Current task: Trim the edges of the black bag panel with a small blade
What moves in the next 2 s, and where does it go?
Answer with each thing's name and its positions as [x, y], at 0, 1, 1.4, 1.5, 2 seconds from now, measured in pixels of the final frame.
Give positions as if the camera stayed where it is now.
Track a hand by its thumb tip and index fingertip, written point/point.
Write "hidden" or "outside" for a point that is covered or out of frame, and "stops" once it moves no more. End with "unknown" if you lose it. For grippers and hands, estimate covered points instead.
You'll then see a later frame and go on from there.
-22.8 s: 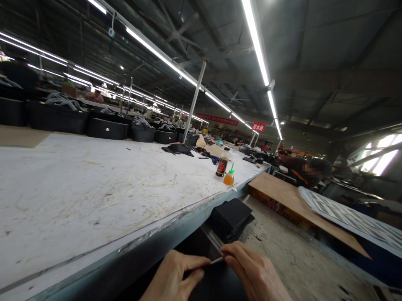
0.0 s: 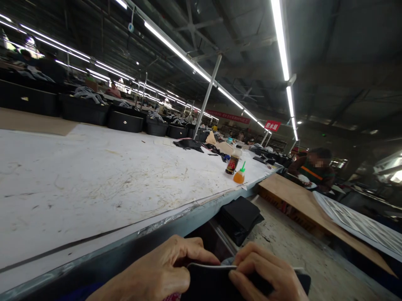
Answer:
black bag panel with white edge: [217, 284] [222, 276] [219, 276] [224, 278] [227, 284]
left hand: [181, 292]/[217, 269] [209, 274]/outside [200, 267]/[198, 279] [205, 267]/[212, 272] [216, 273]/[221, 285]

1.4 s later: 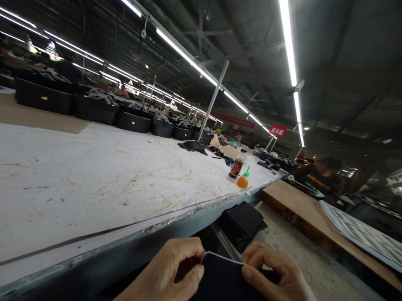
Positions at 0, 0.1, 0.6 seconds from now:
black bag panel with white edge: [223, 280] [227, 283] [230, 290]
left hand: [204, 270]/[202, 281] [209, 270]/[215, 276] [219, 277]/[224, 290]
right hand: [241, 265]/[251, 288] [239, 267]/[248, 289] [231, 265]/[236, 278]

